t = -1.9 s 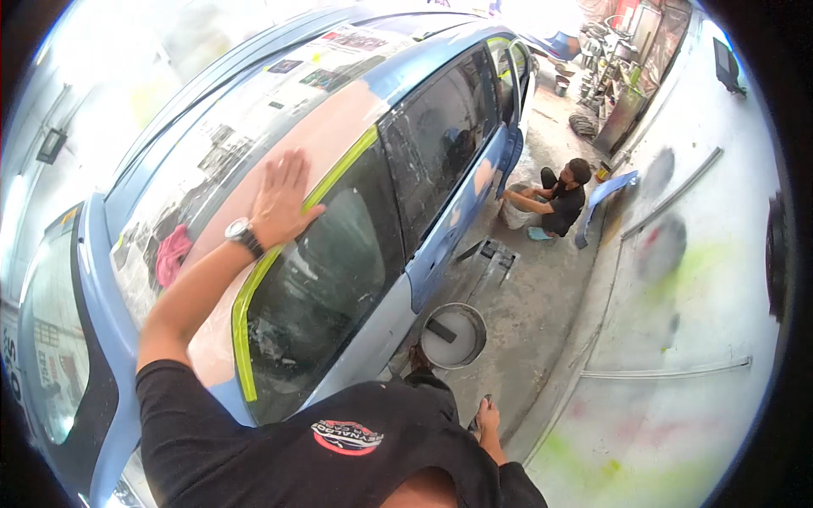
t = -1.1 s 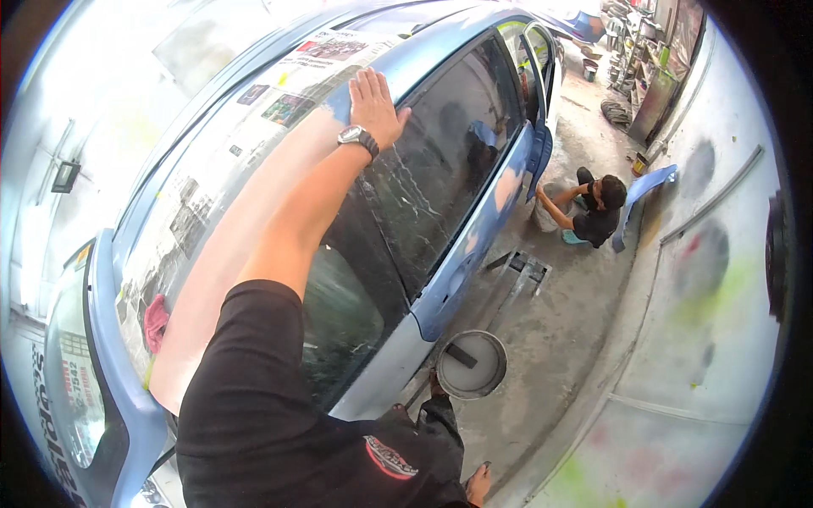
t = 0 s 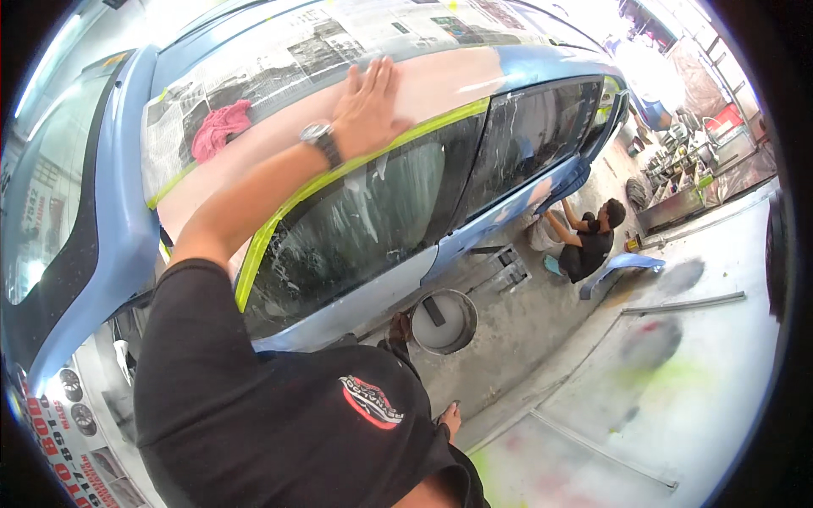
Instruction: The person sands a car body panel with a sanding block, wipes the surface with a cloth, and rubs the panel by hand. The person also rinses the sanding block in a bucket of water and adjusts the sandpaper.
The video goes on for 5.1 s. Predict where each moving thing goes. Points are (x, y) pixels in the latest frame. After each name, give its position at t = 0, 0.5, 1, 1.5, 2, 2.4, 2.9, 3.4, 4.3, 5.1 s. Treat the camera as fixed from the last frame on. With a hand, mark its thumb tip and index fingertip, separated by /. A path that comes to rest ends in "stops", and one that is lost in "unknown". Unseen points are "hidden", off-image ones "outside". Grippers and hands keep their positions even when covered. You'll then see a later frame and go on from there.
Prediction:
pink cloth: (220, 130) (220, 130) (220, 130) (220, 130) (220, 130) (220, 130) (220, 130) (220, 130) (247, 104) (318, 72)
sanding block with sandpaper: (452, 410) (460, 406) (467, 401) (449, 428) (453, 394) (432, 409) (443, 417) (510, 229) (502, 71) (491, 66)
left hand: (408, 120)/(396, 66) (427, 142)/(420, 89) (467, 119)/(466, 69) (488, 116)/(500, 75) (360, 171)/(384, 111) (360, 173)/(386, 113) (503, 107)/(513, 68) (415, 142)/(431, 93) (257, 105)/(252, 84) (447, 35)/(428, 31)
right hand: (452, 403)/(451, 408) (451, 410)/(450, 415) (469, 394)/(470, 398) (448, 421)/(444, 425) (461, 381)/(465, 386) (437, 394)/(438, 397) (450, 406)/(453, 410) (499, 228)/(516, 217) (480, 70)/(508, 70) (459, 69)/(492, 58)

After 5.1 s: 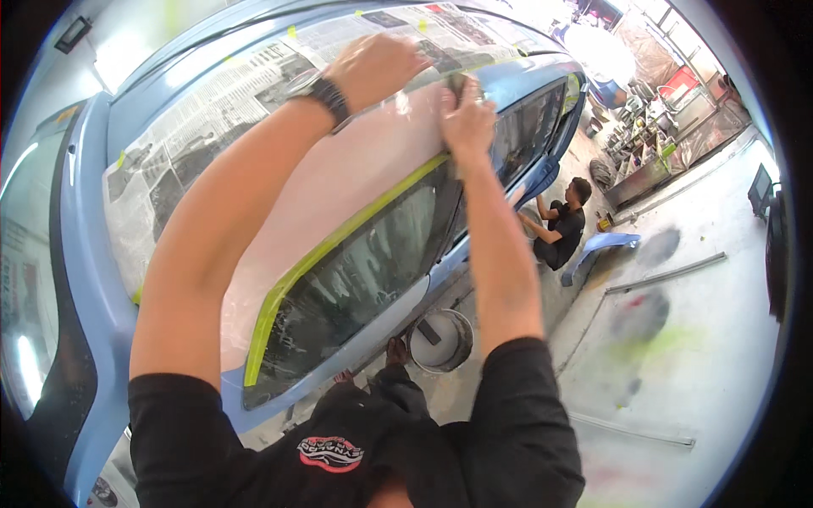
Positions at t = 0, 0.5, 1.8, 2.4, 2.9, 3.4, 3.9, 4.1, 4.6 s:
pink cloth: (283, 127) (326, 103) (270, 108) (280, 109) (270, 117) (266, 122) (263, 118) (278, 106) (287, 103)
sanding block with sandpaper: (459, 89) (474, 83) (455, 97) (460, 93) (429, 106) (395, 130) (396, 146) (481, 86) (504, 86)
left hand: (417, 65)/(394, 61) (342, 102)/(333, 90) (337, 93)/(337, 87) (342, 104)/(340, 96) (334, 102)/(333, 93) (341, 104)/(333, 93) (339, 102)/(329, 88) (357, 94)/(347, 76) (356, 96)/(346, 82)
right hand: (427, 97)/(458, 80) (453, 87)/(479, 77) (446, 103)/(474, 91) (435, 99)/(468, 94) (412, 118)/(443, 104) (390, 142)/(425, 117) (388, 148)/(424, 124) (469, 93)/(497, 87) (477, 88)/(503, 84)

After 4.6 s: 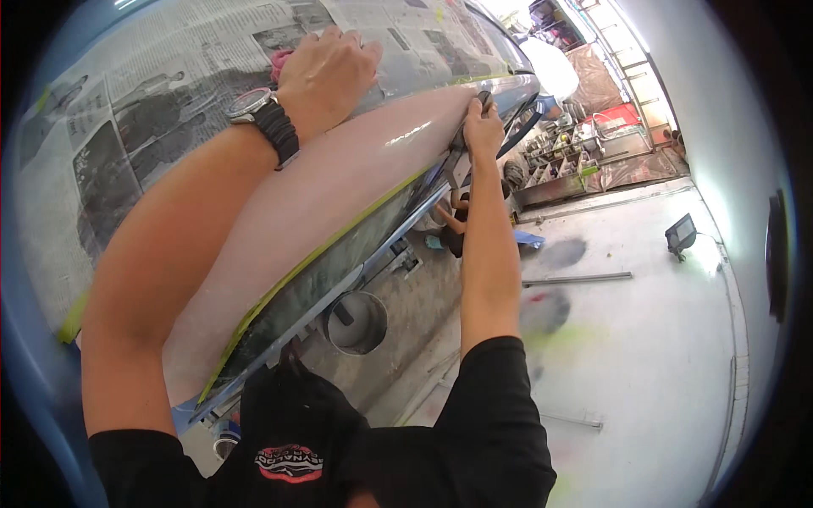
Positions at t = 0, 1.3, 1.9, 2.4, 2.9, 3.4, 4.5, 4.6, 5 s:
pink cloth: (281, 62) (251, 64) (272, 66) (274, 68) (280, 66) (253, 72) (242, 66) (246, 64) (240, 68)
sanding block with sandpaper: (484, 103) (414, 106) (458, 96) (465, 96) (465, 98) (429, 96) (335, 157) (395, 109) (354, 141)
left hand: (356, 77)/(349, 57) (341, 71)/(330, 56) (354, 76)/(345, 58) (353, 77)/(345, 60) (346, 76)/(338, 59) (344, 76)/(334, 59) (317, 75)/(311, 64) (330, 69)/(323, 56) (325, 68)/(316, 55)
right hand: (460, 98)/(480, 99) (400, 114)/(437, 100) (437, 97)/(462, 96) (442, 94)/(467, 95) (433, 95)/(456, 93) (412, 102)/(442, 94) (327, 157)/(373, 119) (382, 120)/(422, 104) (342, 141)/(386, 121)

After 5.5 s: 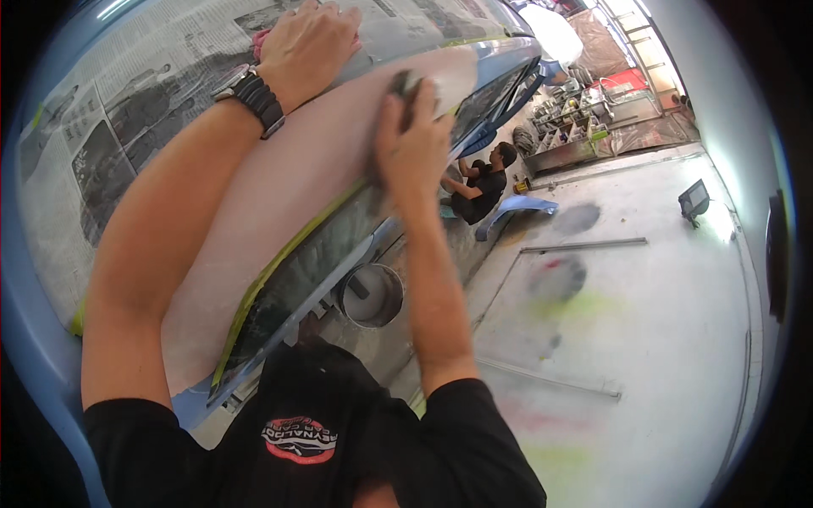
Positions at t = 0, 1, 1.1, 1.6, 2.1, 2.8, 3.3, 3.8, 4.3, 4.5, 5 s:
pink cloth: (260, 43) (283, 39) (293, 39) (293, 41) (278, 39) (254, 40) (255, 37) (242, 42) (329, 23) (327, 31) (304, 34)
sanding block with sandpaper: (410, 93) (481, 62) (495, 66) (494, 74) (475, 73) (357, 125) (377, 103) (394, 103) (321, 160) (352, 205) (388, 329)
left hand: (350, 40)/(339, 27) (375, 41)/(363, 29) (381, 44)/(371, 32) (369, 44)/(359, 31) (367, 37)/(353, 32) (348, 40)/(334, 26) (347, 37)/(336, 24) (338, 40)/(325, 26) (360, 27)/(347, 8) (336, 27)/outside (364, 171)/(398, 110)
right hand: (404, 92)/(442, 84) (463, 70)/(488, 65) (479, 66)/(502, 67) (462, 75)/(488, 70) (456, 77)/(485, 71) (335, 133)/(384, 90) (371, 105)/(415, 72) (384, 106)/(425, 73) (311, 185)/(344, 134) (335, 238)/(359, 196) (393, 418)/(393, 418)

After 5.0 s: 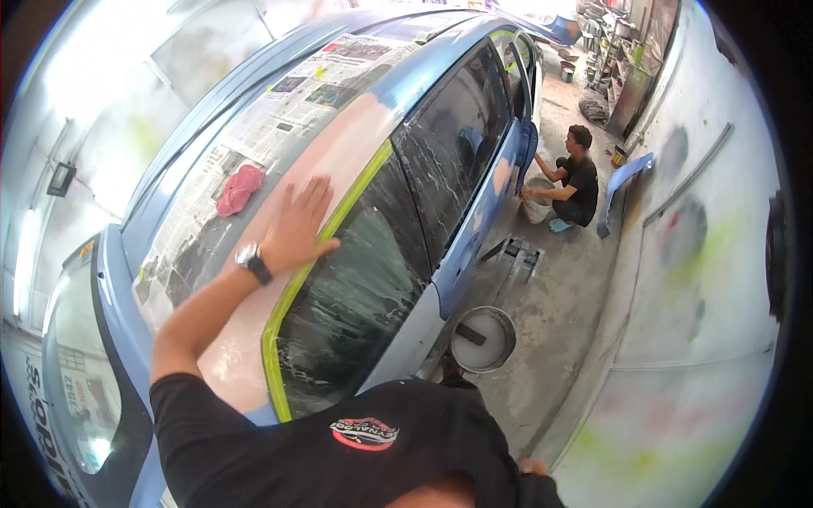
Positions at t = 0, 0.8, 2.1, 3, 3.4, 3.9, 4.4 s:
sanding block with sandpaper: (448, 366) (535, 429) (505, 461) (492, 452) (496, 445) (508, 457) (509, 443)
left hand: (334, 243)/(326, 187) (376, 177)/(357, 130) (404, 129)/(397, 89) (307, 263)/(289, 210) (323, 243)/(307, 190) (410, 126)/(395, 84) (385, 155)/(367, 112)
right hand: (520, 455)/(523, 456) (538, 415)/(540, 417) (511, 449)/(512, 448) (491, 450)/(490, 453) (494, 442)/(490, 446) (506, 451)/(503, 452) (510, 436)/(504, 441)

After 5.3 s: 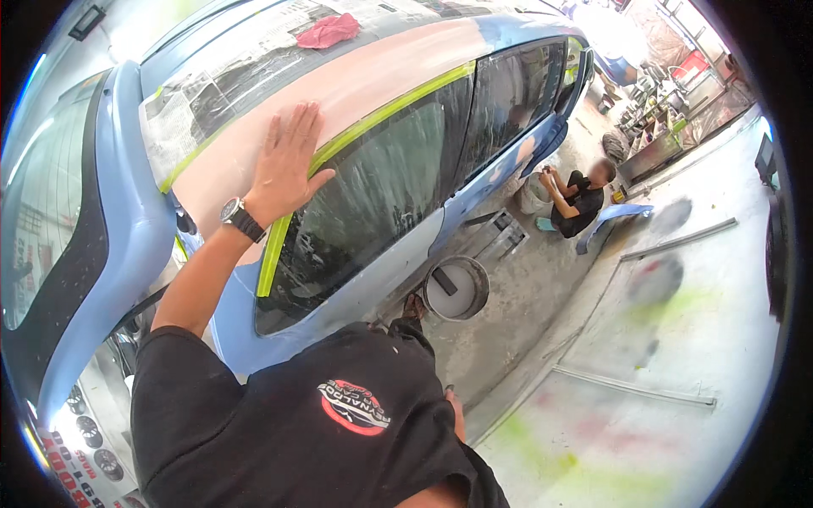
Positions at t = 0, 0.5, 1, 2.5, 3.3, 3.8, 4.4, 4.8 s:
pink cloth: (328, 32) (328, 32) (328, 32) (346, 29) (485, 1) (393, 22) (383, 34) (376, 20)
sanding block with sandpaper: (448, 391) (459, 393) (456, 401) (405, 63) (478, 32) (467, 31) (432, 44) (431, 47)
left hand: (336, 168)/(324, 111) (415, 101)/(419, 55) (480, 69)/(476, 31) (344, 37)/(338, 15) (473, 10)/(466, 1) (406, 29)/(400, 14) (388, 40)/(387, 25) (387, 20)/(380, 17)
right hand: (446, 390)/(444, 393) (458, 390)/(453, 393) (455, 400)/(444, 405) (384, 69)/(412, 47) (443, 35)/(466, 24) (446, 35)/(469, 26) (418, 46)/(446, 31) (421, 46)/(450, 32)

